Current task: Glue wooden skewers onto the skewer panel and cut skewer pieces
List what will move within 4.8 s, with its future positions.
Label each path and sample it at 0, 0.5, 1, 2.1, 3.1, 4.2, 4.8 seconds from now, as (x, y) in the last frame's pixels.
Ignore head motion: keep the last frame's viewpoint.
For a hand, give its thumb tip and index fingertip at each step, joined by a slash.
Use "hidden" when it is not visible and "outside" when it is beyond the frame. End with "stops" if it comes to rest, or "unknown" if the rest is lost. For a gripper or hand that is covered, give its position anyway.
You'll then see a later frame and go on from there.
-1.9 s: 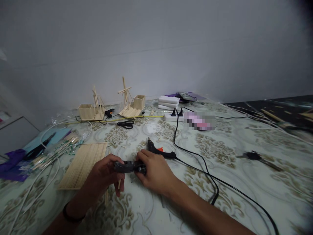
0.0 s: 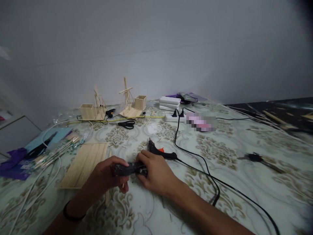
right hand: (139, 173)/(137, 167) (140, 174)/(139, 169) (139, 176)/(140, 171) (140, 174)/(138, 168) (139, 175)/(137, 168) (139, 175)/(139, 170) (137, 177)/(141, 173)

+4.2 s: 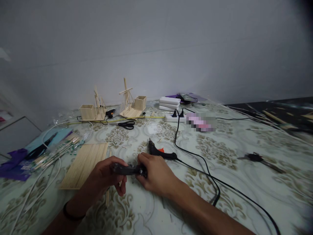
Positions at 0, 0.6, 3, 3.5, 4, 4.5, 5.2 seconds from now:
black hand cutter: (130, 170) (129, 172) (108, 223) (106, 220) (135, 177) (143, 162) (140, 172)
right hand: (138, 175)/(139, 170) (137, 178)/(141, 174) outside outside (131, 195)/(133, 189) (153, 168)/(142, 152) (152, 177)/(145, 167)

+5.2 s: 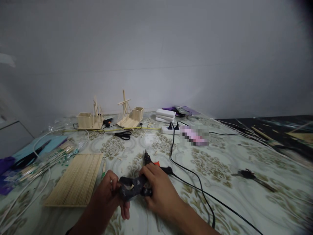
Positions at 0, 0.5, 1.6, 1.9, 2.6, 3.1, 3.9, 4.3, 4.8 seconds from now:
black hand cutter: (135, 187) (135, 188) (137, 190) (136, 196) (133, 201) (133, 200) (133, 198) (133, 199) (134, 191)
short wooden skewer: hidden hidden (134, 185) (133, 191) (126, 214) (125, 214) (125, 210) hidden hidden
left hand: (126, 189)/(113, 189) (127, 188)/(114, 189) (131, 211)/(129, 179) (132, 223)/(132, 189) (128, 234)/(131, 194) outside/(130, 196) (126, 234)/(127, 192) (126, 220)/(125, 194) (125, 194)/(129, 184)
right hand: (147, 193)/(140, 182) (146, 193)/(142, 183) (147, 197)/(145, 190) (144, 203)/(145, 195) (142, 209)/(141, 200) (141, 207)/(140, 200) (140, 209)/(145, 203) (138, 209)/(145, 205) (140, 203)/(146, 201)

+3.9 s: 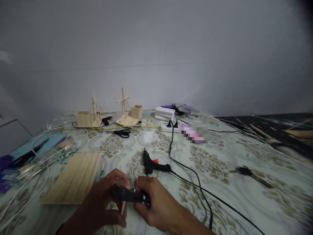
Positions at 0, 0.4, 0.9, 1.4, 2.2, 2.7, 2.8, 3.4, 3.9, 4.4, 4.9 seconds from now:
black hand cutter: (131, 195) (131, 196) (132, 189) (134, 187) (136, 188) (134, 189) (133, 189) (131, 196) stops
short wooden skewer: (123, 207) hidden hidden hidden (122, 184) (128, 186) (129, 186) (123, 206) (124, 207) (123, 207) (122, 204)
left hand: (124, 231)/(125, 189) (124, 217)/(123, 191) (123, 192)/(127, 182) (118, 174)/(122, 170) (120, 182)/(121, 186) (127, 191)/(119, 190) (129, 195)/(119, 191) (127, 229)/(128, 192) (128, 224)/(128, 193) (129, 226)/(129, 193) (124, 224)/(126, 191)
right hand: (138, 206)/(143, 200) (137, 206)/(143, 202) (138, 200)/(144, 198) (140, 197)/(146, 196) (144, 195)/(138, 185) (143, 196)/(140, 188) (142, 196)/(141, 189) (138, 205)/(140, 199) (138, 206)/(140, 200) (138, 206)/(139, 200) (136, 207)/(141, 206)

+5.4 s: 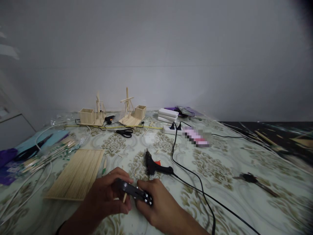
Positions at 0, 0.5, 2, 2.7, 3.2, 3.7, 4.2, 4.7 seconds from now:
black hand cutter: (134, 191) (134, 191) (133, 192) (134, 191) (133, 191) (133, 192) (135, 193) (133, 198)
left hand: (128, 213)/(130, 183) (127, 213)/(130, 179) (124, 218)/(125, 190) (132, 211)/(126, 192) (131, 211)/(126, 189) (128, 216)/(123, 189) (125, 217)/(125, 192) (127, 219)/(126, 192)
right hand: (138, 204)/(144, 204) (138, 204)/(143, 204) (136, 204)/(142, 205) (135, 204)/(140, 206) (136, 204)/(141, 205) (135, 205)/(140, 206) (134, 207)/(141, 208) (135, 213)/(137, 214)

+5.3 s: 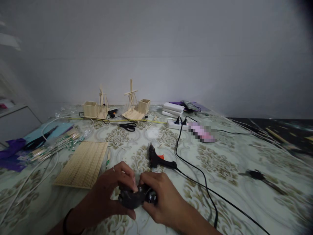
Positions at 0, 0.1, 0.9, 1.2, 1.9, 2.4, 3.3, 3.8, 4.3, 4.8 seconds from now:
black hand cutter: (136, 196) (136, 199) (136, 193) (136, 189) (137, 188) (137, 189) (140, 188) (140, 192) (139, 191) (139, 188)
short wooden skewer: (134, 191) (136, 193) (131, 194) (129, 195) (128, 193) (128, 194) hidden hidden hidden hidden
left hand: (136, 224)/(135, 192) (136, 225)/(136, 193) (134, 218)/(132, 188) (134, 209)/(132, 182) (133, 206)/(130, 183) (133, 207)/(128, 186) (135, 200)/(130, 186) (134, 207)/(128, 190) (135, 204)/(129, 190) (137, 196)/(130, 189)
right hand: (143, 202)/(142, 195) (143, 202)/(141, 195) (143, 205)/(148, 201) (142, 200)/(148, 200) (142, 199)/(148, 198) (142, 200)/(148, 197) (142, 199)/(147, 199) (142, 203)/(146, 202) (141, 202)/(143, 203) (137, 201)/(143, 203)

